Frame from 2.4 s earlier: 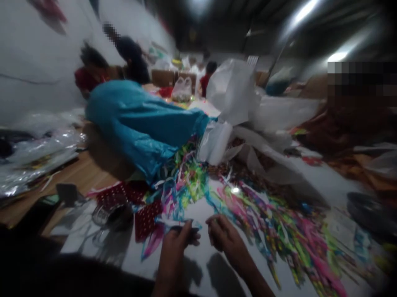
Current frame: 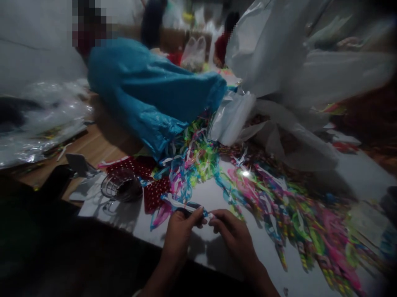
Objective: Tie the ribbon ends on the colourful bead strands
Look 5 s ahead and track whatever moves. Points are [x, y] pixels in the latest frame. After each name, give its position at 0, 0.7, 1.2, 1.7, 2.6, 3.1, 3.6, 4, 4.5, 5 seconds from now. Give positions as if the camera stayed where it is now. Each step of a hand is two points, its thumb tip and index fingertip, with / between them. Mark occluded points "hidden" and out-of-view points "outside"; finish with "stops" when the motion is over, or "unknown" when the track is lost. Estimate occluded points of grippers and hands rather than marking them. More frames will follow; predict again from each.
small brown tube with white tip: hidden hidden hidden hidden hidden [208, 206] [203, 198] [210, 218] [208, 219] [204, 220]
left hand: [203, 206]/[203, 211] [202, 208]/[202, 217] [181, 213]/[179, 209] [189, 210]/[193, 213] [202, 206]/[201, 207] [193, 204]/[194, 205] [192, 204]/[190, 204] [197, 206]/[197, 208] [198, 207]/[198, 210] [194, 208]/[193, 217]
right hand: [213, 219]/[209, 219] [205, 221]/[203, 222] [236, 201]/[230, 193] [202, 196]/[198, 199] [229, 214]/[221, 211] [224, 208]/[218, 205] [204, 198]/[206, 202] [213, 222]/[211, 219] [211, 222]/[208, 222] [208, 222]/[204, 227]

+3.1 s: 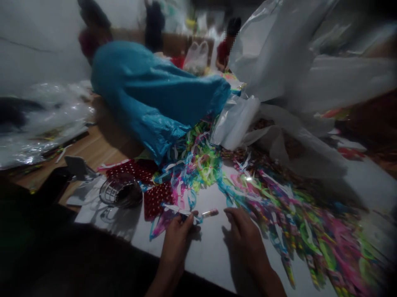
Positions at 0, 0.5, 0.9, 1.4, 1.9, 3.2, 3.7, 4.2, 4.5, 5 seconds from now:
blue and white ribbon strand: hidden hidden hidden hidden hidden [190, 196] [188, 212] [172, 215] [181, 213] [182, 215]
small brown tube with white tip: [210, 214] [205, 205] [213, 227] [211, 229] [206, 230] hidden hidden hidden hidden hidden
left hand: [195, 212]/[195, 212] [193, 212]/[191, 212] [199, 214]/[198, 217] [200, 215]/[199, 219] [196, 217]/[194, 226] [190, 214]/[191, 211] [193, 217]/[187, 202] [185, 215]/[187, 209] [193, 215]/[193, 206] [198, 217]/[196, 218]
right hand: [226, 216]/[220, 213] [205, 205]/[208, 210] [216, 232]/[213, 229] [214, 232]/[210, 231] [210, 233]/[206, 237] [249, 209]/[243, 196] [201, 224]/[192, 219] [218, 215]/[213, 209] [218, 220]/[215, 220] [210, 228]/[207, 225]

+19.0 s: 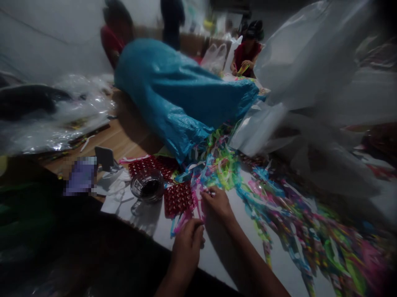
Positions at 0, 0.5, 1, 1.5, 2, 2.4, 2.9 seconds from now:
pink and white ribbon strand: [198, 203] [219, 219] [220, 235] [223, 229] [199, 229] stops
small brown tube with white tip: [210, 194] [242, 207] [233, 212] [248, 213] [229, 234] [226, 244] [222, 244]
left hand: [203, 227]/[205, 227] [214, 226]/[215, 222] [206, 225]/[206, 226] [204, 231]/[203, 228] [220, 233]/[219, 231] [217, 229]/[215, 233] [215, 228]/[214, 232]
right hand: [204, 191]/[205, 195] [238, 211]/[232, 209] [229, 211]/[226, 210] [239, 208]/[240, 214] [226, 238]/[226, 242] [228, 250]/[222, 246] [225, 248]/[217, 245]

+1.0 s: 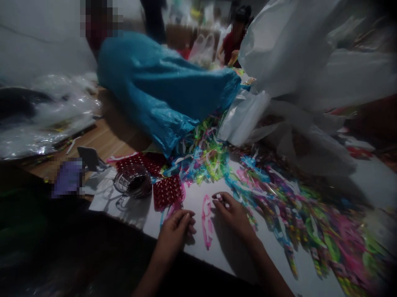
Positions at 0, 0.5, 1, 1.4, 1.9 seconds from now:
pink and white ribbon strand: [207, 221] [209, 216] [185, 217] stops
small brown tube with white tip: [218, 199] [233, 198] [213, 219] [210, 228] [207, 228]
left hand: [192, 213]/[194, 215] [191, 218]/[192, 217] [204, 219]/[205, 218] [201, 215]/[202, 220] [200, 215]/[201, 219]
right hand: [214, 198]/[213, 198] [224, 195]/[226, 201] [209, 222]/[211, 226] [212, 233]/[207, 230] [210, 232]/[203, 230]

